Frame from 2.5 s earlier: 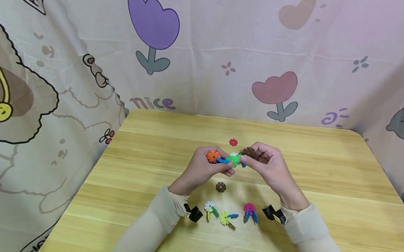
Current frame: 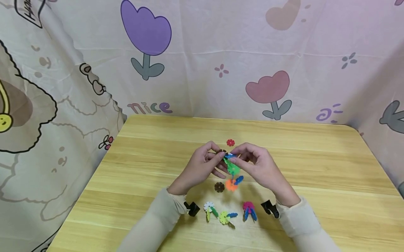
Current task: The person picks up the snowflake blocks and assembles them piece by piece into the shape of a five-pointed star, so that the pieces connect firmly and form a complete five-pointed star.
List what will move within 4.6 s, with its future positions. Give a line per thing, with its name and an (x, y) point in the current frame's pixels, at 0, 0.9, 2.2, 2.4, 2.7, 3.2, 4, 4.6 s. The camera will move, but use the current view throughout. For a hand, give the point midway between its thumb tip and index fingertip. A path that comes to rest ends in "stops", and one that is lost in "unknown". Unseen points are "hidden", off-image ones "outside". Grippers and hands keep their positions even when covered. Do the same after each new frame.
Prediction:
multicolored snowflake block assembly: (232, 169) (220, 163) (224, 165) (226, 166) (228, 166) (233, 165) (236, 166) (235, 169)
brown snowflake disc: (219, 187) (218, 188) (237, 155) (235, 156) (237, 155) (238, 153) (240, 154) (240, 156)
left hand: (221, 156) (210, 149) (214, 152) (214, 153) (216, 154) (217, 157) (220, 161) (221, 162)
right hand: (228, 158) (217, 191) (236, 159) (235, 161) (237, 161) (237, 160) (238, 161) (239, 165)

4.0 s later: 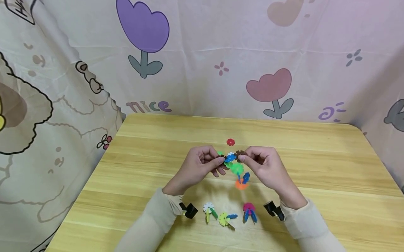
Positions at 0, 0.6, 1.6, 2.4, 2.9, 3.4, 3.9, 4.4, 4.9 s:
multicolored snowflake block assembly: (235, 168) (235, 170) (228, 168) (226, 168) (224, 171) stops
brown snowflake disc: (240, 155) (240, 158) (223, 158) (224, 157) (225, 159) (226, 163) stops
pink and blue V-shaped snowflake piece: (249, 211) (249, 211) (249, 211) (251, 202) (247, 173) (241, 165) (242, 165) (242, 157) (243, 156)
right hand: (238, 163) (239, 167) (244, 182) (242, 212) (246, 177) (242, 161) (239, 162) (238, 161) (237, 159)

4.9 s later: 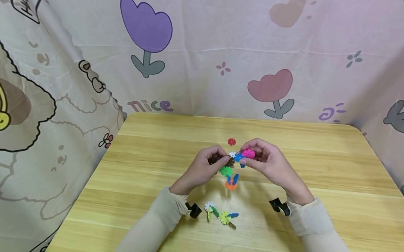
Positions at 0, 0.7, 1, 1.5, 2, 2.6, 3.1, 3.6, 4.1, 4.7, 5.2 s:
multicolored snowflake block assembly: (227, 171) (231, 175) (230, 177) (229, 183) (228, 183) (230, 175) (229, 165) (230, 167) (224, 167) (217, 160) (218, 165)
brown snowflake disc: (230, 161) (231, 161) (232, 163) (233, 169) (231, 169) (231, 163) (225, 152) hidden hidden hidden hidden
pink and blue V-shaped snowflake piece: (245, 155) (247, 157) (248, 156) (246, 161) (244, 162) (242, 152) (232, 139) (220, 143) (215, 142) (205, 137) (209, 139)
left hand: (226, 161) (229, 165) (233, 169) (233, 179) (230, 176) (230, 166) (224, 155) (225, 151) (220, 145) (211, 138) (214, 142)
right hand: (238, 158) (240, 159) (242, 157) (237, 161) (235, 163) (238, 154) (230, 172) (236, 169) (234, 165) (228, 156) (232, 161)

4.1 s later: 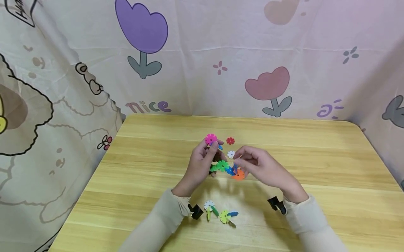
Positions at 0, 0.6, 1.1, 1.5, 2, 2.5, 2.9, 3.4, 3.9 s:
multicolored snowflake block assembly: (222, 166) (214, 160) (216, 165) (219, 167) (220, 167) (220, 168) (221, 169) (226, 170) (229, 171)
brown snowflake disc: hidden hidden hidden (214, 157) (215, 157) (218, 159) (219, 159) (224, 160) (223, 162)
pink and blue V-shaped snowflake piece: (212, 141) (202, 136) (206, 139) (210, 142) (211, 141) (210, 145) (211, 144) (215, 145) (215, 150)
left hand: (217, 144) (208, 137) (211, 142) (214, 144) (216, 144) (216, 148) (217, 146) (222, 147) (223, 151)
right hand: (232, 164) (227, 156) (230, 160) (232, 155) (226, 155) (226, 156) (226, 155) (228, 153) (229, 153)

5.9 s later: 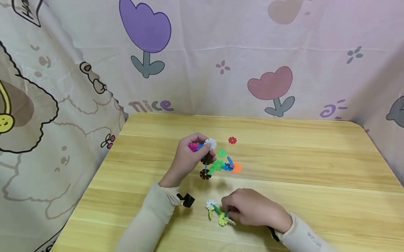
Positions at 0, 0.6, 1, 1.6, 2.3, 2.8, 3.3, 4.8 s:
multicolored snowflake block assembly: (215, 166) (220, 175) (224, 182) stops
brown snowflake disc: (207, 160) (213, 167) (219, 174) stops
pink and blue V-shaped snowflake piece: (196, 147) (203, 152) (212, 159) stops
white snowflake disc: (210, 144) (219, 150) (227, 159) stops
yellow, blue and gray V-shaped snowflake piece: (224, 219) (244, 149) (233, 143) (235, 143) (239, 146) stops
left hand: (208, 146) (216, 154) (227, 164) (228, 163) (227, 164) (228, 167) (223, 166) (224, 164)
right hand: (227, 219) (248, 155) (239, 150) (238, 153) (235, 152) (235, 156) (235, 158) (233, 154)

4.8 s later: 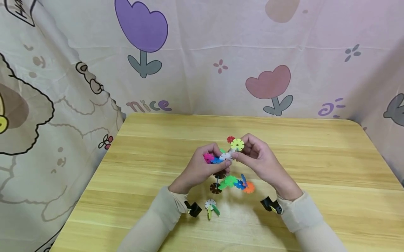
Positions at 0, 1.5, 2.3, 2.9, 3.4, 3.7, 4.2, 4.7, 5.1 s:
multicolored snowflake block assembly: (225, 181) (219, 169) (203, 163) (202, 165) (204, 167) (207, 168) (215, 169) (216, 172) (218, 173)
brown snowflake disc: (220, 174) (216, 169) (197, 162) (197, 165) (198, 167) (201, 168) (210, 169) (212, 171) (214, 172)
pink and blue V-shaped snowflake piece: (211, 158) (205, 166) (187, 160) (187, 162) (188, 164) (191, 165) (200, 166) (202, 167) (204, 168)
white snowflake disc: (226, 157) (213, 153) (193, 147) (194, 149) (196, 151) (199, 152) (207, 153) (210, 155) (212, 157)
yellow, blue and gray V-shaped snowflake piece: (237, 146) (211, 136) (193, 130) (194, 132) (197, 133) (200, 134) (207, 136) (209, 138) (210, 140)
red snowflake disc: (230, 139) (230, 139) (230, 139) (230, 140) (229, 144) (234, 144) (232, 146) (225, 150) (225, 149)
left hand: (222, 164) (214, 140) (195, 133) (196, 136) (199, 137) (202, 139) (209, 140) (211, 141) (213, 141)
right hand: (231, 153) (233, 161) (238, 156) (226, 141) (227, 145) (233, 146) (228, 152) (222, 154) (221, 153)

